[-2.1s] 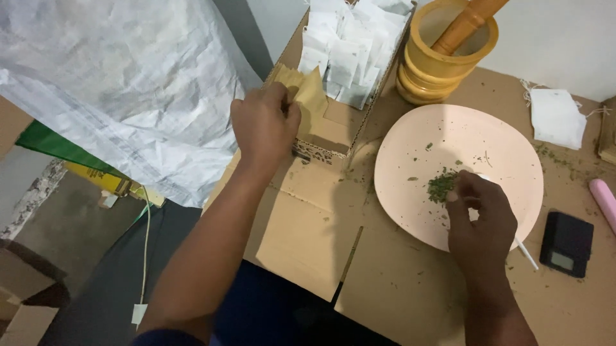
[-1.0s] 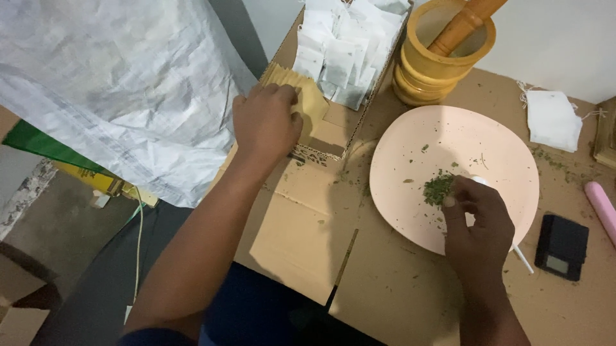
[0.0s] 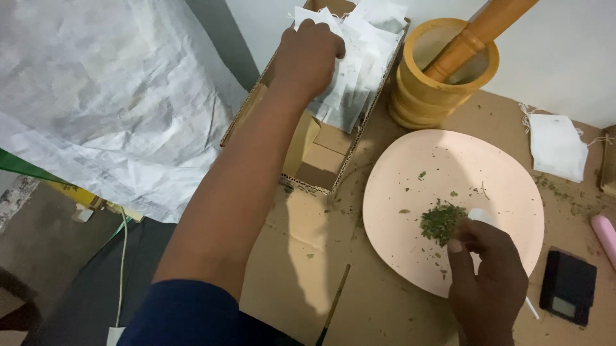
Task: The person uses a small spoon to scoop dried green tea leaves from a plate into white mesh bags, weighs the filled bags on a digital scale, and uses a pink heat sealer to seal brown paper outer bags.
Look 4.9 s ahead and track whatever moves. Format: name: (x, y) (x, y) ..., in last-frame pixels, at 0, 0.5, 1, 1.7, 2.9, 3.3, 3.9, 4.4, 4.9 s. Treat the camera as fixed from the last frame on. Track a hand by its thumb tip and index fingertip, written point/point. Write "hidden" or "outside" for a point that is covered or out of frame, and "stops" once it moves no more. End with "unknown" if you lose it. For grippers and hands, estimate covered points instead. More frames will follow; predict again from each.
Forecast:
white mesh tea bag: hidden (332, 46) (381, 87) (456, 226) (461, 230) (458, 234) (463, 235) (458, 239) (454, 239)
left hand: (313, 59)/(339, 58) (326, 61)/(329, 61) (364, 64)/(393, 62) (455, 213)/(458, 188) (460, 220)/(461, 216) (456, 221)/(456, 214) (459, 233)/(465, 232) (460, 237)/(460, 218) (460, 236)/(463, 217)
right hand: (458, 242)/(462, 227) (460, 243)/(465, 227) (471, 246)/(475, 226) (462, 246)/(487, 217) (481, 243)/(482, 228) (484, 244)/(506, 220) (476, 240)/(476, 235) (484, 239)/(477, 239) (475, 238)/(472, 238)

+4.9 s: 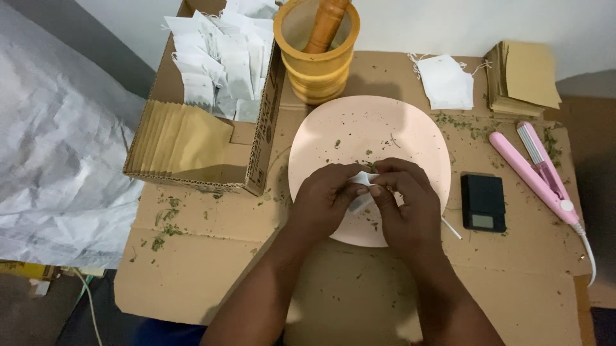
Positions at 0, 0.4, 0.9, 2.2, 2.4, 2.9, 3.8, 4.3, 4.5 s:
white mesh tea bag: (361, 189) (363, 189) (362, 183) (347, 173) stops
left hand: (365, 185)/(365, 167) (365, 187)/(362, 165) (352, 177)/(355, 160) (340, 168)/(340, 164) stops
right hand: (376, 182)/(374, 183) (376, 181)/(376, 184) (391, 178)/(390, 160) (448, 169)/(449, 154) (526, 189)/(512, 178) (511, 212)/(493, 195) (515, 226)/(515, 192) (528, 210)/(519, 186) (523, 204)/(509, 186)

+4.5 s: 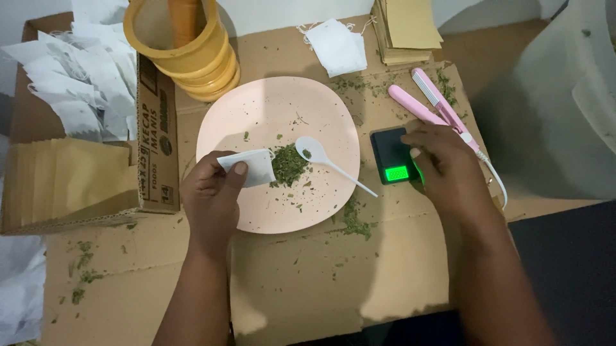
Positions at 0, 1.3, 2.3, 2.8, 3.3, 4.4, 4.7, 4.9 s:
white mesh tea bag: (249, 168) (252, 170) (256, 171) (321, 162) (339, 169) (327, 166) (335, 171) (338, 173)
left hand: (238, 164)/(240, 160) (240, 166)/(242, 161) (246, 169)/(249, 165) (313, 159)/(313, 150) (331, 162)/(332, 154) (316, 154)/(317, 151) (326, 157)/(327, 155) (330, 163)/(332, 158)
right hand: (418, 149)/(404, 135) (406, 148)/(395, 147) (414, 137)/(407, 119) (348, 175)/(348, 152) (366, 158)/(363, 157) (361, 170)/(354, 174) (365, 166)/(362, 157) (354, 168)/(351, 164)

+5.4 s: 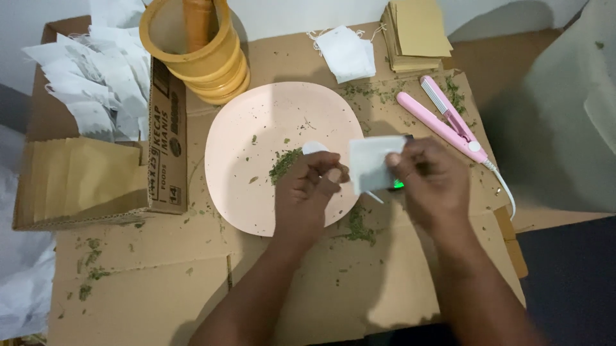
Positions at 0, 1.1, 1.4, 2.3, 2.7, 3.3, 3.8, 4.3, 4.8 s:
white mesh tea bag: (375, 163) (400, 144) stops
left hand: (338, 172)/(338, 159) (317, 165)/(319, 154) (317, 165)/(319, 154) (313, 163)/(313, 153) stops
right hand: (389, 155)/(394, 160) (415, 137)/(417, 135) (418, 132)/(418, 132) (448, 125)/(439, 125) (449, 125)/(442, 126) (447, 124)/(441, 122) (442, 126)/(438, 119) (427, 126)/(414, 122) (424, 125)/(408, 129)

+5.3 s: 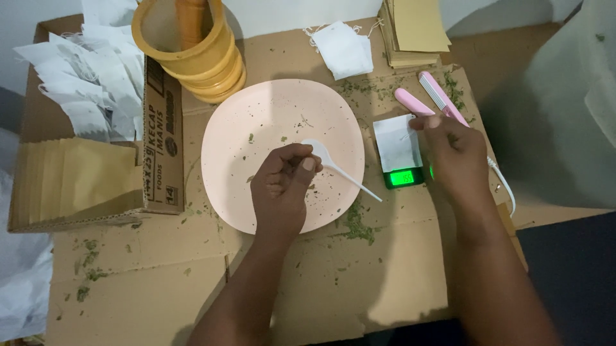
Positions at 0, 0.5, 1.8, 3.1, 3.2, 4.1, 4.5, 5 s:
white mesh tea bag: (397, 143) (372, 144) (255, 159) (284, 177) (284, 176) (298, 170) stops
small white plastic spoon: (339, 170) (339, 170) (329, 166) (309, 176) (310, 177) (321, 175) stops
left hand: (309, 163)/(310, 151) (324, 168)/(313, 142) (235, 153)/(244, 156) (265, 174)/(271, 157) (268, 177)/(273, 153) (273, 183)/(270, 158) stops
right hand: (433, 118)/(412, 122) (429, 145)/(400, 143) (341, 168)/(348, 168) (331, 176)/(326, 176) (329, 178)/(326, 177) (338, 177)/(335, 173) stops

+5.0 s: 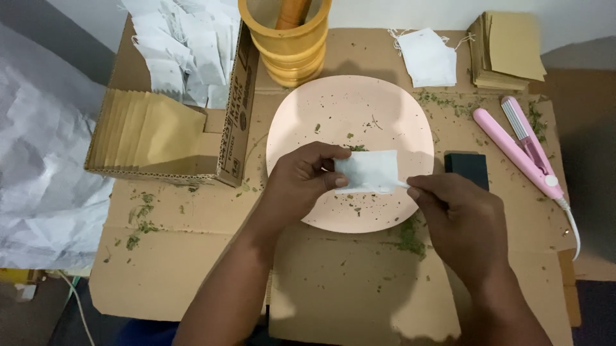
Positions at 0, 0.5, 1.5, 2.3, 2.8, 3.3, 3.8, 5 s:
white mesh tea bag: (367, 171) (365, 169) (365, 169) (361, 171) (335, 141) (320, 143) (358, 169) (373, 182)
small white plastic spoon: (402, 184) (401, 181) (401, 180) (397, 180) (416, 167) (403, 173) (378, 154) (378, 154)
left hand: (345, 178)/(346, 156) (343, 176)/(344, 153) (344, 178)/(347, 155) (345, 179)/(347, 160) (323, 158)/(311, 135) (311, 145)/(313, 128) (350, 163)/(350, 162) (378, 194)/(371, 168)
right hand: (413, 191)/(412, 181) (417, 189)/(414, 180) (415, 187)/(414, 179) (416, 190)/(414, 181) (438, 180)/(432, 171) (420, 177)/(418, 175) (383, 197)/(387, 182) (398, 192)/(399, 187)

